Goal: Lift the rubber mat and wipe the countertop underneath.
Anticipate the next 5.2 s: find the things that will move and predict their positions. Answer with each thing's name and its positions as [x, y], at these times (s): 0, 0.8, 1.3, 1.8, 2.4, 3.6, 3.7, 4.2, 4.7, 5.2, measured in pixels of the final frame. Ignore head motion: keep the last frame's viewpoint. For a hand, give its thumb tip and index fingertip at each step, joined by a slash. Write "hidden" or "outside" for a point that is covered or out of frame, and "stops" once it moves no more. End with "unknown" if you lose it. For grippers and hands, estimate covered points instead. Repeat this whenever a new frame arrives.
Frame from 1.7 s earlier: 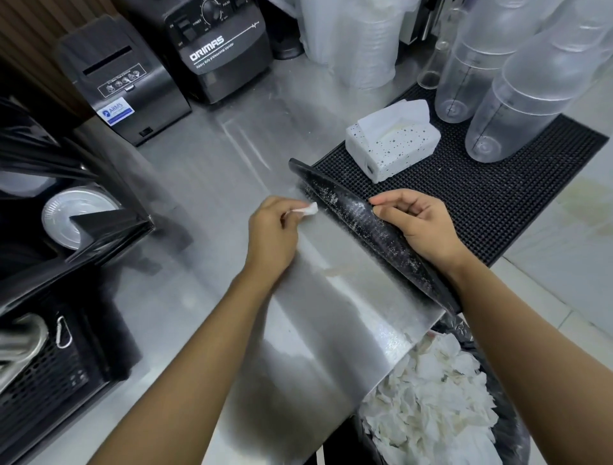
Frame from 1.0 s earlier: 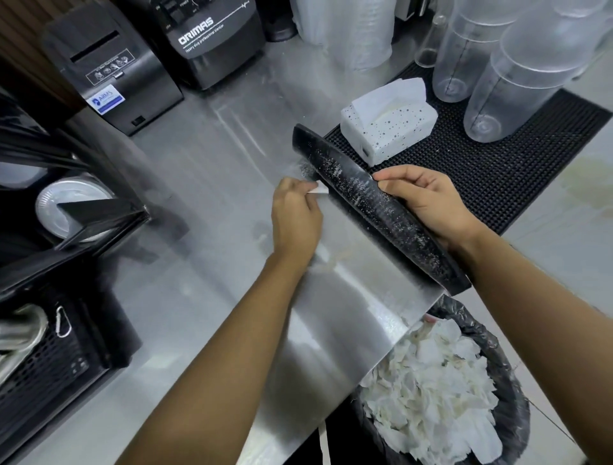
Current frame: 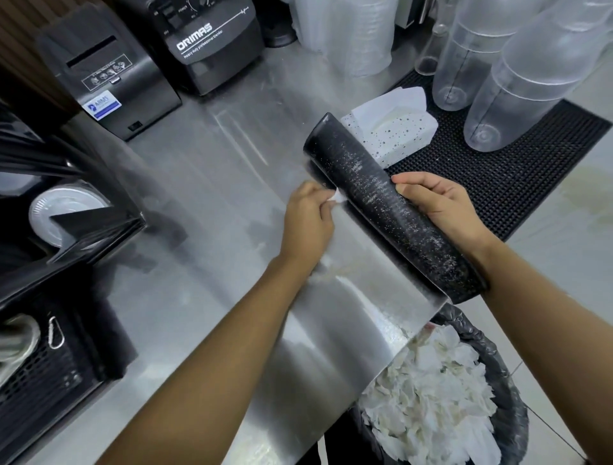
black rubber bar mat: [469, 173] [472, 175] [471, 175] [470, 176] [464, 175] [437, 185] [436, 186] [452, 176] [452, 176] [441, 176]
folded white tissue: [336, 197] [393, 264] [392, 297] [389, 307] [400, 307] [258, 227] [248, 219] [268, 226] [302, 170] [243, 240]
left hand: [324, 204]/[334, 197] [374, 261]/[393, 257] [371, 283]/[396, 282] [368, 296]/[394, 300] [377, 301]/[403, 300] [249, 232]/[262, 220] [236, 226]/[253, 214] [267, 227]/[274, 220] [292, 173]/[305, 170] [242, 244]/[252, 236]
right hand: [400, 189]/[392, 179] [395, 192]/[388, 184] [389, 191]/[388, 181] [390, 193]/[388, 185] [379, 200]/[378, 191] [352, 223]/[352, 216] [346, 227]/[346, 222] [377, 202]/[373, 184] [384, 200]/[381, 184] [362, 213]/[361, 201]

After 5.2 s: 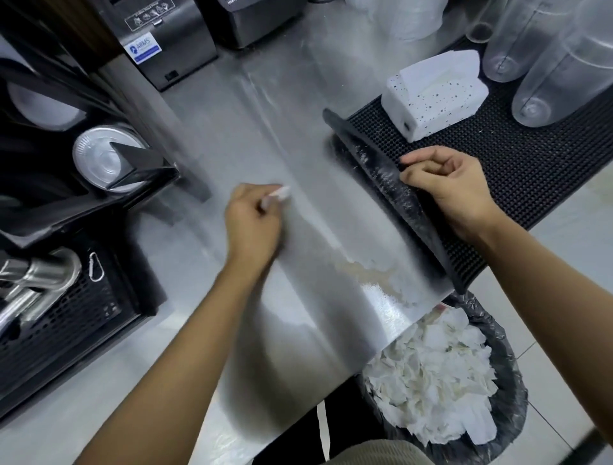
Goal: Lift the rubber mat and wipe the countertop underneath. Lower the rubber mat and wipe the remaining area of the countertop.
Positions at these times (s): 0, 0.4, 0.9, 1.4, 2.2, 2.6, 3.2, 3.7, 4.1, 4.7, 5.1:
black rubber bar mat: [488, 144] [474, 158] [484, 157] [484, 157] [491, 156] [496, 157] [495, 154] [499, 155] [495, 157] [495, 159] [497, 164]
folded white tissue: [278, 196] [351, 251] [348, 238] [413, 306] [350, 184] [356, 201] [420, 243] [435, 267] [455, 305] [415, 264] [441, 331]
left hand: [277, 200]/[287, 193] [338, 257]/[349, 241] [343, 245]/[354, 232] [402, 307]/[419, 294] [340, 190]/[343, 198] [350, 202]/[354, 196] [406, 244]/[419, 236] [421, 265]/[433, 258] [438, 305]/[450, 296] [401, 263]/[411, 252] [439, 330]/[450, 319]
right hand: [401, 178]/[402, 164] [355, 212]/[343, 214] [427, 217]/[417, 196] [431, 253]/[430, 214] [459, 232]/[447, 230] [476, 226]/[465, 225] [474, 225]/[456, 221] [471, 224]/[457, 225] [463, 226]/[450, 231] [464, 226]/[452, 229] [503, 199]/[457, 224]

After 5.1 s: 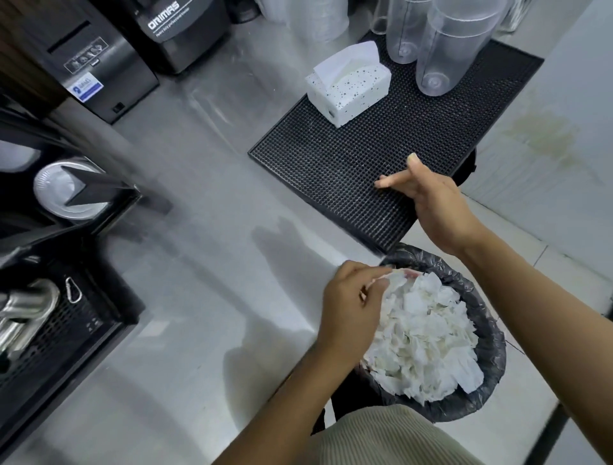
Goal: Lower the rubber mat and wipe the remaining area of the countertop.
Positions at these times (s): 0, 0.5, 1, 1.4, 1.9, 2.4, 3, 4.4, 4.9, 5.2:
folded white tissue: [385, 278] [250, 208] [327, 176] [372, 250] [214, 163] [226, 122] [244, 186] [302, 286] [258, 306] [183, 319]
left hand: [383, 277]/[390, 267] [243, 207]/[246, 205] [316, 174]/[321, 170] [363, 242]/[371, 233] [205, 158]/[207, 157] [208, 130]/[223, 118] [235, 199]/[238, 184] [295, 289]/[302, 283] [254, 311]/[257, 307] [184, 316]/[189, 312]
right hand: [408, 157]/[378, 186] [365, 211]/[368, 208] [397, 182]/[393, 192] [386, 180]/[388, 202] [277, 154]/[273, 143] [274, 156]/[272, 144] [276, 136]/[279, 153] [398, 257]/[384, 267] [270, 302]/[276, 279] [187, 322]/[187, 310]

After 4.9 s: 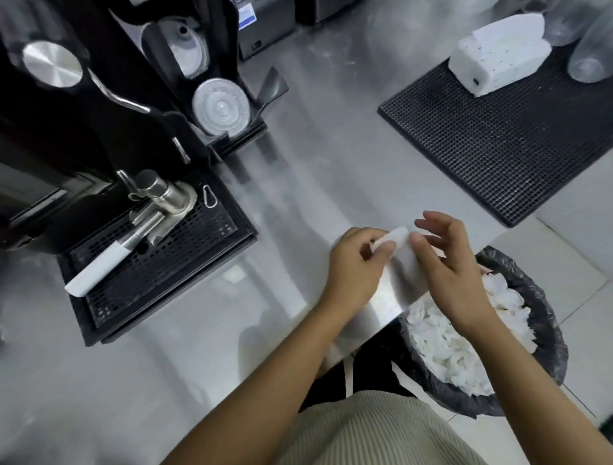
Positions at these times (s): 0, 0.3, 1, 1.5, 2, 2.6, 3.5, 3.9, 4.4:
folded white tissue: [395, 240] [324, 236] [259, 162] [252, 150] [273, 114] [295, 121] [300, 58] [267, 82] [297, 130]
black cup lid organizer with lids: [209, 88] [209, 88] [214, 89] [216, 75] [211, 77] [218, 85] [211, 91] stops
left hand: [389, 244]/[390, 242] [325, 233]/[328, 231] [233, 125]/[201, 114] [236, 104]/[208, 92] [232, 106]/[202, 94] [239, 124]/[196, 105] [289, 65]/[293, 54] [277, 106]/[263, 87] [285, 137]/[289, 130]
right hand: [415, 236]/[419, 217] [332, 238]/[330, 228] [277, 176]/[267, 166] [244, 192]/[231, 162] [257, 152]/[259, 127] [305, 144]/[306, 119] [392, 119]/[382, 111] [391, 121]/[382, 121] [391, 121]/[383, 122]

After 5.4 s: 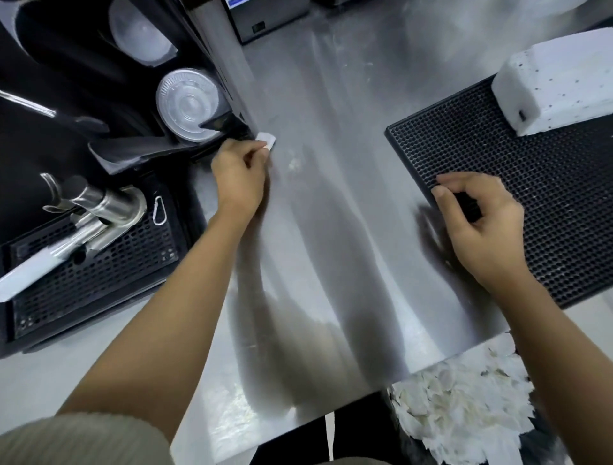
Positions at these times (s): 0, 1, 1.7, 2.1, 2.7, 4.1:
folded white tissue: [265, 141] [259, 157] [482, 366] [407, 266] [174, 346] [321, 298]
left hand: [261, 150]/[264, 144] [253, 168]/[255, 162] [481, 351]/[473, 354] [391, 280]/[392, 280] [176, 348]/[176, 350] [318, 313]/[319, 313]
right hand: [443, 189]/[436, 189] [478, 282]/[473, 272] [553, 368]/[552, 368] [574, 389]/[568, 372] [440, 361]/[431, 344] [560, 422]/[556, 414]

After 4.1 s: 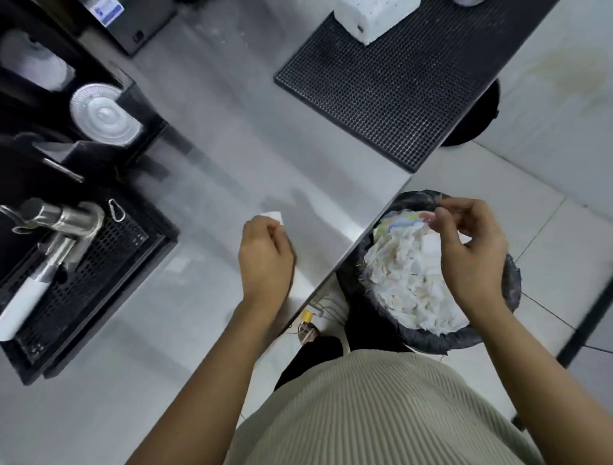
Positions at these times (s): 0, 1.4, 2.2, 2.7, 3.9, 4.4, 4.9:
black rubber bar mat: [417, 58] [417, 58] [417, 58] [417, 58] [424, 54] [447, 45] [447, 46]
folded white tissue: [272, 218] [276, 117] [392, 180] [193, 42] [216, 102] [255, 71] [399, 138]
left hand: [274, 230]/[276, 230] [273, 128]/[279, 125] [376, 186]/[394, 168] [186, 59]/[187, 50] [211, 115]/[213, 111] [248, 78]/[251, 75] [381, 146]/[393, 136]
right hand: [444, 208]/[441, 206] [426, 151]/[415, 126] [406, 115]/[403, 114] [314, 93]/[311, 81] [361, 142]/[372, 109] [417, 82]/[408, 85] [409, 84]/[401, 89]

